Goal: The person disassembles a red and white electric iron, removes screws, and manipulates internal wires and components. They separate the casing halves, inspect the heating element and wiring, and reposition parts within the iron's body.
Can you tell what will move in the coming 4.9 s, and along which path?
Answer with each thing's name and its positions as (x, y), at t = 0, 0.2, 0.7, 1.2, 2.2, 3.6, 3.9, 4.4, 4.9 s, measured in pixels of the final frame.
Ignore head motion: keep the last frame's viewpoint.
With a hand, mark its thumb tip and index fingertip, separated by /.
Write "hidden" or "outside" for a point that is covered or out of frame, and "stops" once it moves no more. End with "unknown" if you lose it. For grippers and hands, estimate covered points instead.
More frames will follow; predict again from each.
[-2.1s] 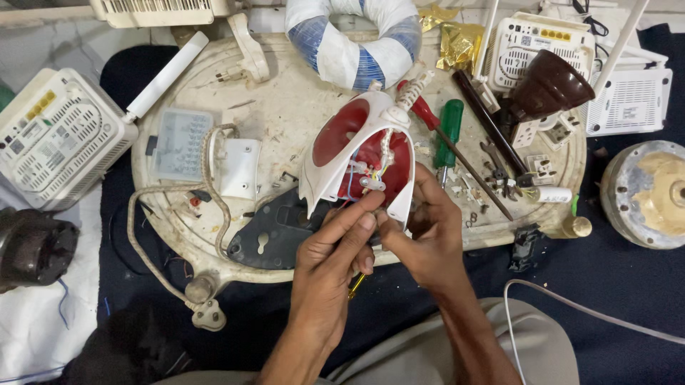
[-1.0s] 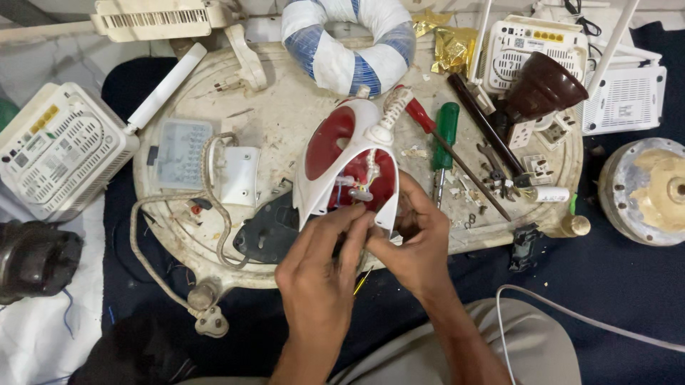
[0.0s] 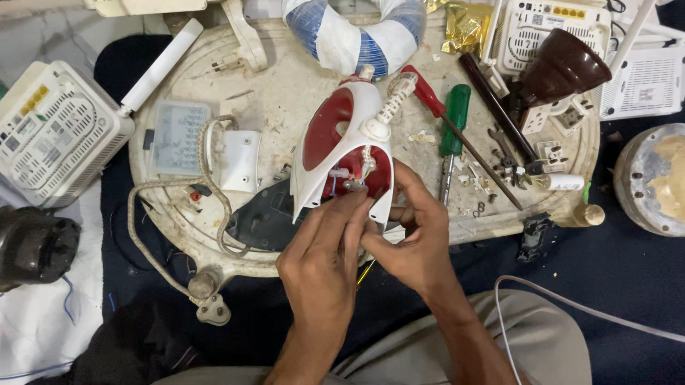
small yellow screwdriver: (361, 278) (361, 278) (361, 278) (361, 278) (361, 278) (360, 275) (358, 282) (323, 297) (304, 286)
left hand: (365, 210)/(357, 191) (363, 208)/(351, 194) (360, 216)/(351, 193) (356, 221)/(352, 193) (355, 222)/(353, 193) (344, 276)/(342, 274) (363, 308)/(340, 278) (340, 285)/(319, 272) (322, 277)/(301, 267)
right hand: (360, 221)/(380, 157) (356, 225)/(373, 160) (361, 224)/(373, 163) (360, 223)/(376, 160) (359, 221)/(375, 160) (361, 213)/(370, 157) (363, 216)/(372, 158) (362, 212)/(377, 160) (361, 208)/(372, 155)

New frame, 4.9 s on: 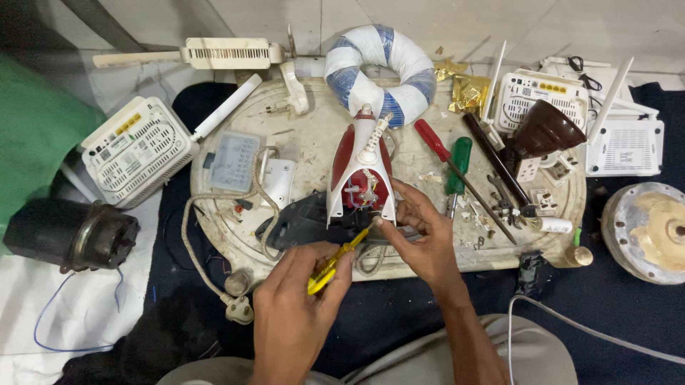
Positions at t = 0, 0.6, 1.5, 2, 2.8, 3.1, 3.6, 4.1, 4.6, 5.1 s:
small yellow screwdriver: (335, 261) (351, 243) (344, 239) (343, 238) (345, 238) (355, 235) stops
left hand: (348, 260)/(332, 252) (364, 242)/(345, 234) (359, 236)/(341, 231) (357, 236)/(338, 229) (355, 238)/(345, 246) (362, 246)/(348, 242) (360, 254)/(353, 230) (350, 243)/(359, 236) (366, 243)/(370, 239) (361, 234)/(370, 226)

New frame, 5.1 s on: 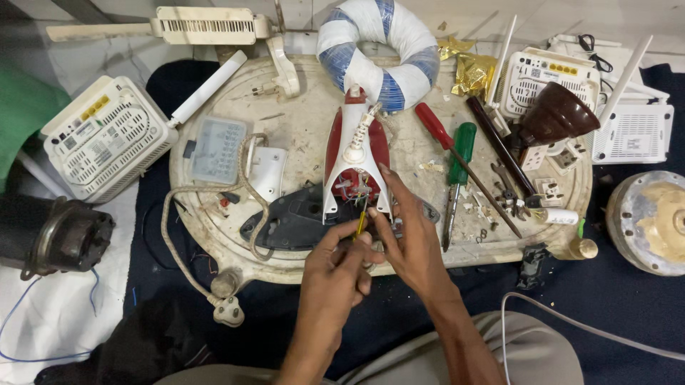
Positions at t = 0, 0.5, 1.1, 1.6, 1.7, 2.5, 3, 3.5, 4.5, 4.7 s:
left hand: (361, 238)/(370, 228) (359, 240)/(353, 217) (356, 242)/(348, 219) (353, 225)/(363, 226) (360, 231)/(354, 224) (355, 236)/(348, 233) (353, 232)/(367, 223) (348, 225)/(348, 233) (347, 220)/(370, 227) (347, 229)/(366, 233)
right hand: (373, 214)/(387, 171) (374, 212)/(388, 171) (373, 212)/(388, 172) (375, 212)/(387, 172) (373, 212)/(388, 172) (371, 214)/(386, 176) (372, 214)/(385, 174) (372, 215)/(385, 174) (374, 226)/(372, 176) (369, 224)/(374, 177)

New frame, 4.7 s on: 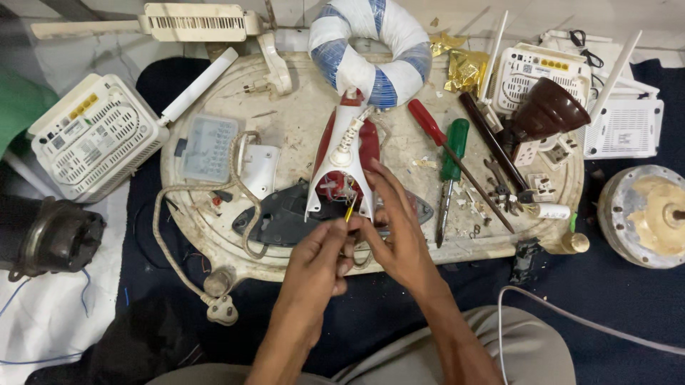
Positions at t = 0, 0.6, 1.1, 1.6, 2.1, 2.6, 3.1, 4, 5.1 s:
small yellow screwdriver: (344, 230) (343, 233) (338, 239) (339, 241) (343, 231) (345, 230) (344, 233) (340, 246) (349, 223)
left hand: (341, 226)/(360, 229) (337, 236)/(357, 236) (331, 233)/(356, 230) (332, 232)/(358, 232) (343, 234)/(346, 229) (347, 230)/(366, 227) (351, 232)/(353, 226) (337, 221)/(361, 216) (356, 232)/(351, 223)
right hand: (364, 220)/(368, 173) (358, 215)/(368, 168) (357, 215)/(366, 165) (355, 214)/(365, 166) (358, 213)/(368, 166) (362, 224)/(374, 173) (368, 222)/(378, 173) (368, 224)/(383, 171) (371, 222)/(385, 173)

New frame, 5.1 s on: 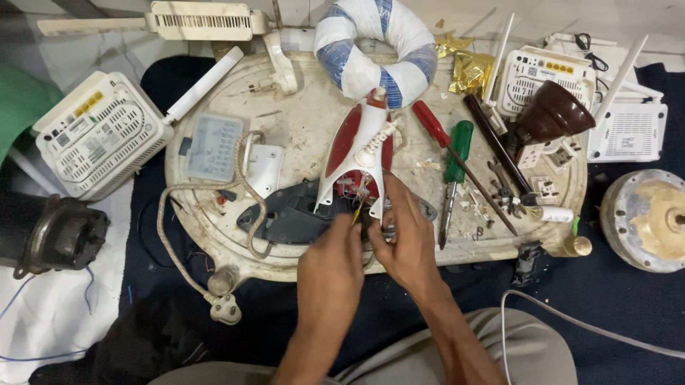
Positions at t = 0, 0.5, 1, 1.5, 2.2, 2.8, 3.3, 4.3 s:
small yellow screwdriver: (353, 225) (345, 246) (355, 221) (349, 246) (357, 224) (353, 220) (347, 243) (349, 242)
left hand: (360, 234)/(355, 225) (342, 222)/(355, 230) (361, 242)/(352, 233) (347, 225)/(360, 223) (357, 222)/(363, 226) (358, 235)/(352, 226) (343, 217)/(363, 226) (352, 220)/(373, 222)

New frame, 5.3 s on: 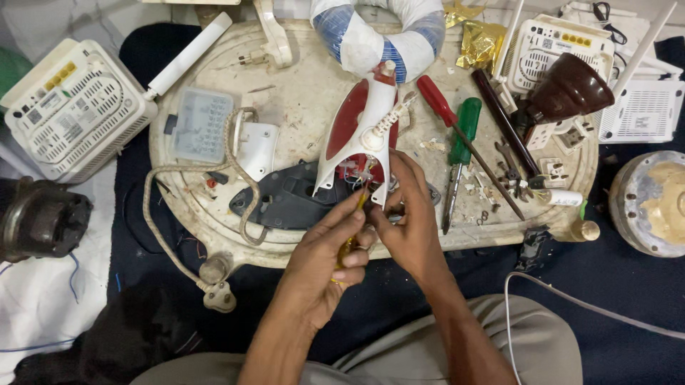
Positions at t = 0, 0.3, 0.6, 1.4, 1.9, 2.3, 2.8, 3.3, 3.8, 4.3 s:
small yellow screwdriver: (351, 231) (357, 214) (361, 205) (359, 209) (349, 235) (358, 209) (363, 207) (348, 231) (353, 211) (347, 231)
left hand: (355, 216)/(369, 196) (358, 214)/(370, 216) (363, 226)/(353, 207) (367, 209)/(360, 217) (352, 203)/(370, 211) (366, 208)/(370, 223) (363, 202)/(371, 210) (352, 209)/(362, 205) (361, 211)/(354, 214) (354, 208)/(360, 210)

